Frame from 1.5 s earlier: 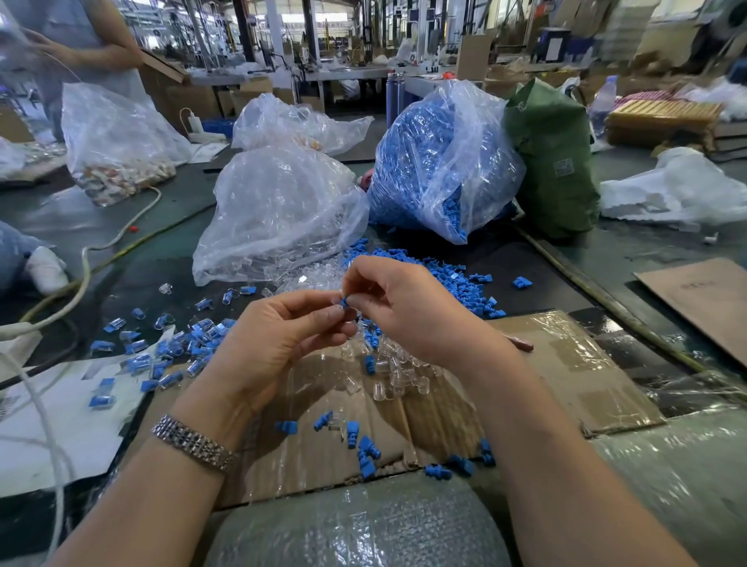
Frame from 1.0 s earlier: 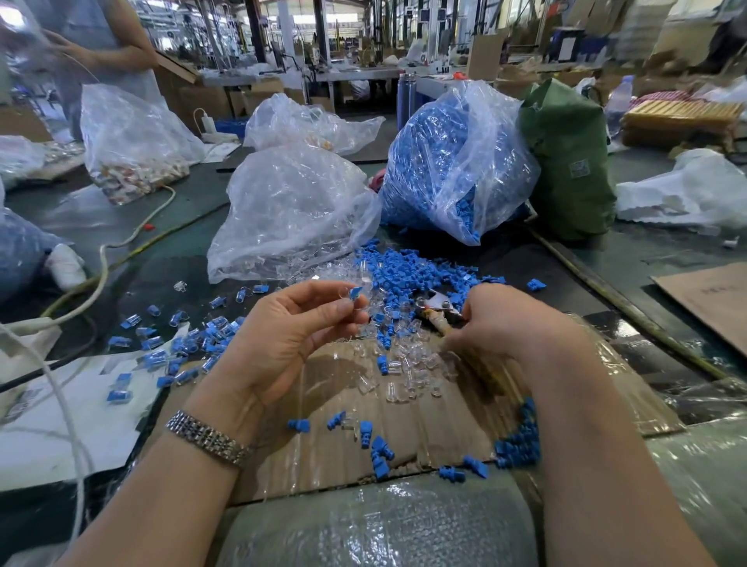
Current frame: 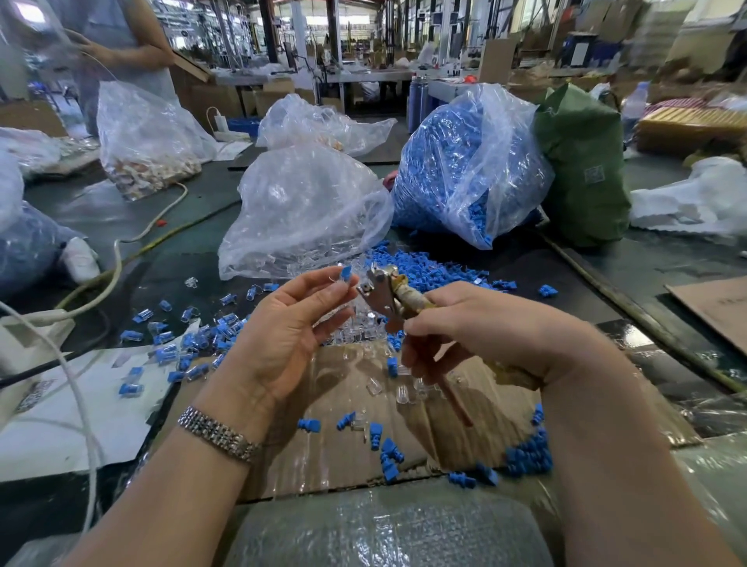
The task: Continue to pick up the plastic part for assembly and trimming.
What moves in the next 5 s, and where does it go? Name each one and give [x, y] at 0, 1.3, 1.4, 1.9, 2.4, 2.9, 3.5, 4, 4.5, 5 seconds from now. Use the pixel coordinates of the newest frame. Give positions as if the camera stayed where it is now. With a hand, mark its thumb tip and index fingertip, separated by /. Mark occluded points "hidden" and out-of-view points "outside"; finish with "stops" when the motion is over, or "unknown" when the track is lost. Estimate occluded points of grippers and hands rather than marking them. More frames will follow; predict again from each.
cutting pliers with taped and red handles: [411, 311] [444, 301] [446, 313] [443, 315] [525, 350] stops
left hand: [340, 290]/[342, 271] [300, 307]/[309, 305] [303, 317]/[311, 312] [378, 345]/[375, 339] [352, 324]/[360, 323] [354, 330]/[359, 317] [354, 323]/[359, 311] [355, 324]/[360, 313] [367, 324]/[368, 308] [365, 321]/[367, 308]
right hand: [405, 328]/[408, 342] [446, 318]/[471, 324] [448, 328]/[471, 336] [424, 334]/[455, 315] [374, 358]/[399, 342] [390, 359]/[396, 347] [426, 347]/[406, 346] [414, 350]/[412, 347] [391, 291]/[391, 290] [380, 300]/[379, 303]

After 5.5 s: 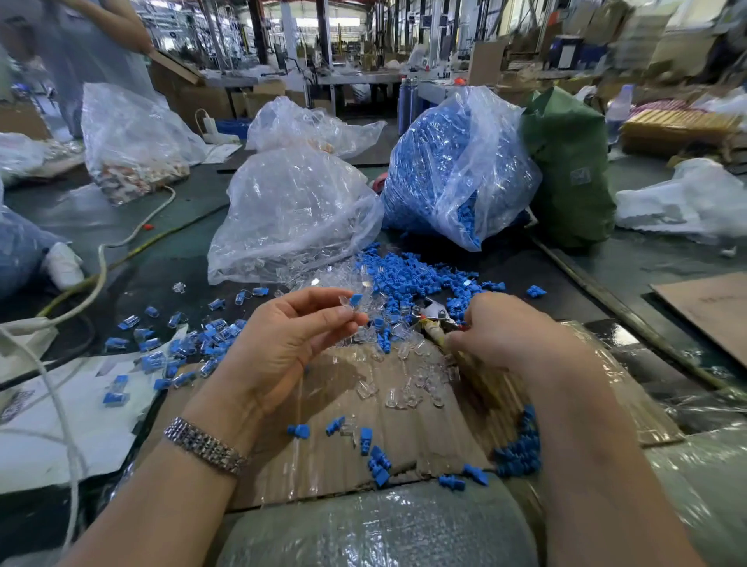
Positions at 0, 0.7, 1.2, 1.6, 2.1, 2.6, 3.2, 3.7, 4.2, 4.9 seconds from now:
cutting pliers with taped and red handles: [441, 329] [420, 334] [430, 302] [396, 328] [393, 327] [449, 311] [496, 343] stops
small blue and clear plastic part: [354, 300] [344, 295] [340, 285] [348, 292] [348, 295] hidden hidden hidden hidden hidden
left hand: [347, 319]/[355, 301] [337, 313]/[341, 296] [334, 301]/[336, 281] [349, 306]/[348, 285] [348, 305]/[350, 289] [267, 317]/[278, 313] [357, 343]/[359, 323] [355, 346]/[353, 344] [347, 337]/[346, 328] [353, 310]/[357, 296]
right hand: [443, 336]/[478, 343] [418, 358]/[456, 345] [409, 322]/[423, 345] [378, 342]/[395, 370] [372, 329]/[392, 361] [448, 329]/[470, 327] [339, 341]/[354, 334] [374, 331]/[375, 339] [387, 321]/[388, 328] [383, 294]/[383, 295]

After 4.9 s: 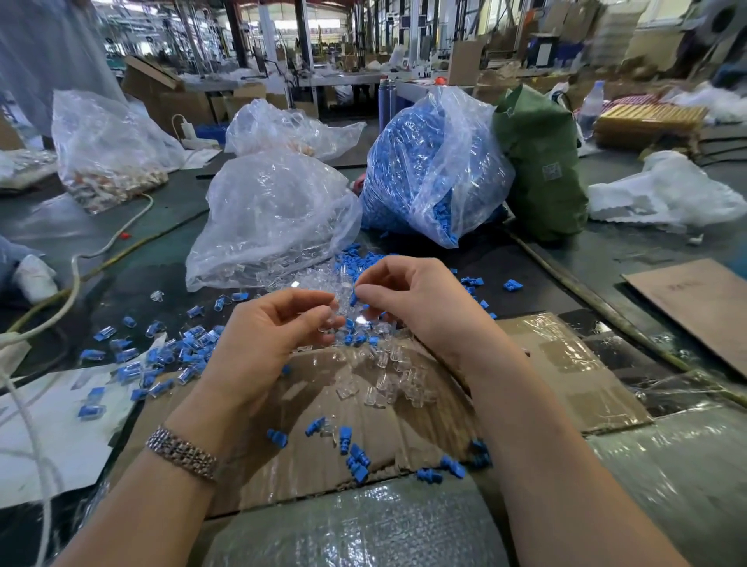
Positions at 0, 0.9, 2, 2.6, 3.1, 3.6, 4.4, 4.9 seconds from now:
cutting pliers with taped and red handles: [469, 337] [469, 337] [420, 312] [361, 320] [352, 325] [408, 309] [499, 350] [499, 350]
small blue and clear plastic part: [354, 299] [337, 308] [321, 292] [322, 285] [320, 292] hidden hidden hidden
left hand: [328, 311]/[333, 297] [330, 325]/[340, 312] [312, 304]/[321, 292] [315, 297]/[319, 280] [318, 304]/[322, 286] [260, 320]/[267, 316] [366, 359]/[364, 351] [354, 354]/[351, 350]
right hand: [359, 293]/[359, 295] [345, 307]/[343, 307] [440, 328]/[452, 335] [353, 336]/[370, 367] [342, 328]/[370, 356] [415, 323]/[443, 328] [374, 333]/[358, 342] [377, 342]/[372, 345]

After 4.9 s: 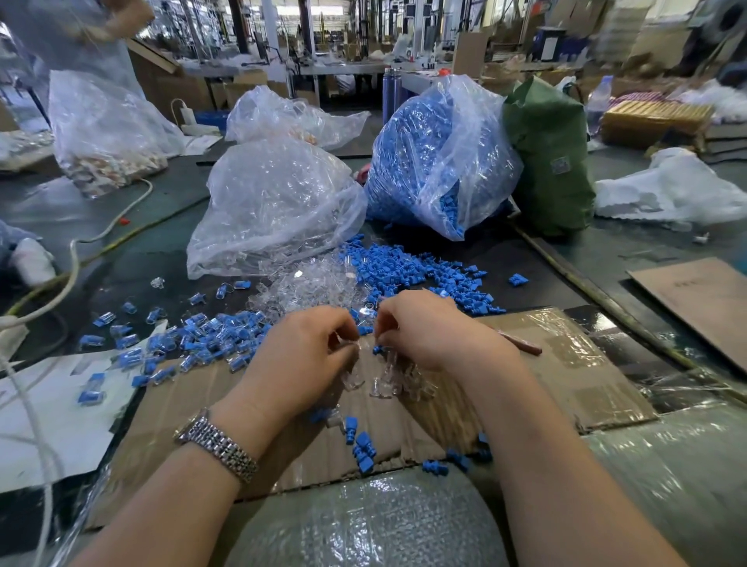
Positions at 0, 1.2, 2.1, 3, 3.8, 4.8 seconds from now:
cutting pliers with taped and red handles: [517, 343] [517, 343] [431, 311] [380, 311] [408, 279] [515, 333]
small blue and clear plastic part: hidden [351, 305] [339, 293] [331, 277] hidden hidden
left hand: [359, 345]/[357, 340] [345, 322]/[352, 302] [329, 311]/[331, 296] [326, 292]/[323, 274] [296, 289]/[301, 278] [352, 331]/[351, 321]
right hand: [383, 333]/[378, 336] [362, 301]/[352, 299] [430, 325]/[458, 330] [360, 325]/[377, 359] [388, 289]/[412, 311] [366, 318]/[359, 317]

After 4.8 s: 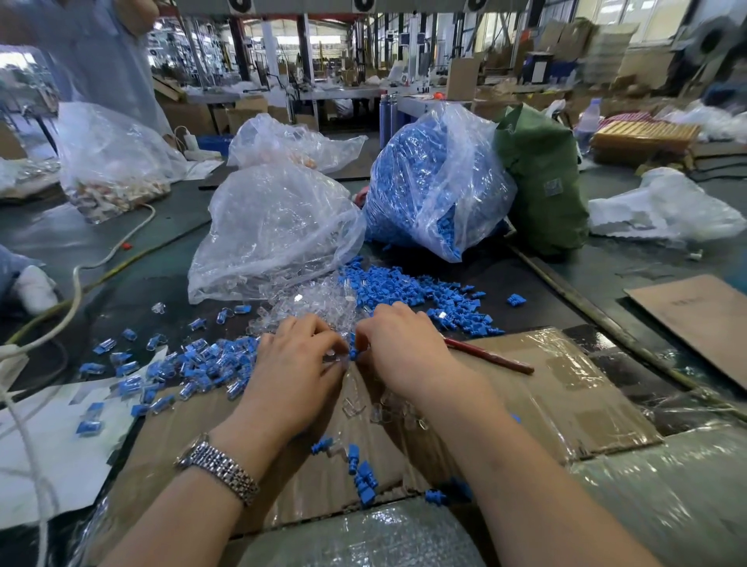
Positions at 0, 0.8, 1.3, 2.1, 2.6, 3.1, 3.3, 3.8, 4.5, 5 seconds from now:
cutting pliers with taped and red handles: [481, 353] [481, 353] [481, 353] [481, 353] [431, 336] [423, 332] [428, 308] [382, 336] [405, 308] [423, 338]
small blue and clear plastic part: hidden hidden [351, 324] [344, 325] [340, 318] [328, 309] [323, 300] [337, 308] [297, 299] hidden
left hand: [351, 355]/[350, 344] [338, 338]/[345, 328] [339, 339]/[345, 324] [341, 341]/[346, 323] [335, 336]/[341, 322] [321, 326]/[327, 311] [316, 319]/[320, 301] [338, 323]/[336, 305] [301, 308]/[298, 301] [318, 341]/[335, 332]
right hand: [365, 341]/[358, 340] [363, 313]/[362, 307] [354, 317]/[352, 317] [352, 325]/[349, 324] [416, 352]/[453, 337] [430, 351]/[449, 353] [422, 329]/[424, 345] [368, 352]/[382, 380] [380, 316]/[405, 345] [419, 351]/[445, 340]

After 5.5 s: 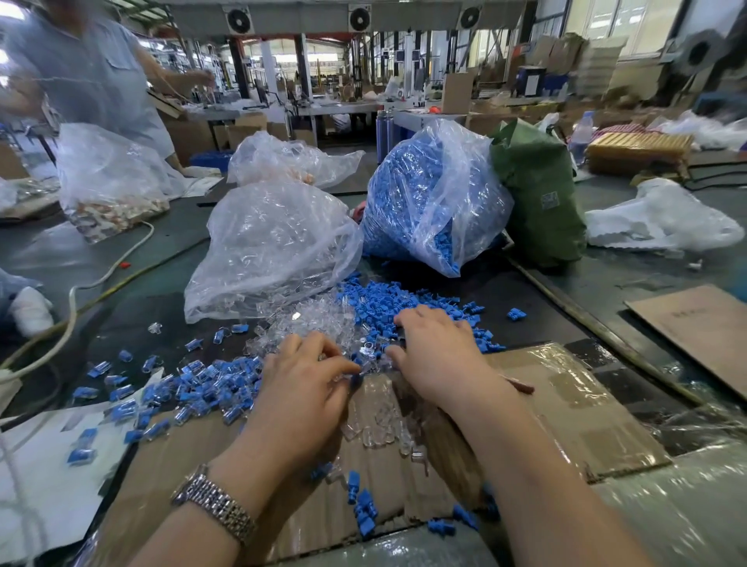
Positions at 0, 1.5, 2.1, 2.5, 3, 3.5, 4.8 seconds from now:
cutting pliers with taped and red handles: [517, 385] [517, 385] [517, 385] [517, 385] [517, 385] [517, 385] [387, 353]
small blue and clear plastic part: hidden hidden [359, 348] [341, 357] [341, 347] [336, 346] [323, 320]
left hand: [350, 369]/[365, 354] [350, 391]/[352, 383] [346, 367]/[347, 361] [332, 359]/[348, 357] [338, 362]/[347, 343] [336, 361]/[341, 343] [320, 337]/[324, 318]
right hand: [382, 343]/[396, 319] [380, 358]/[376, 358] [364, 347]/[366, 344] [342, 351]/[340, 351] [342, 343]/[341, 343] [342, 345]/[341, 344] [370, 372]/[394, 390]

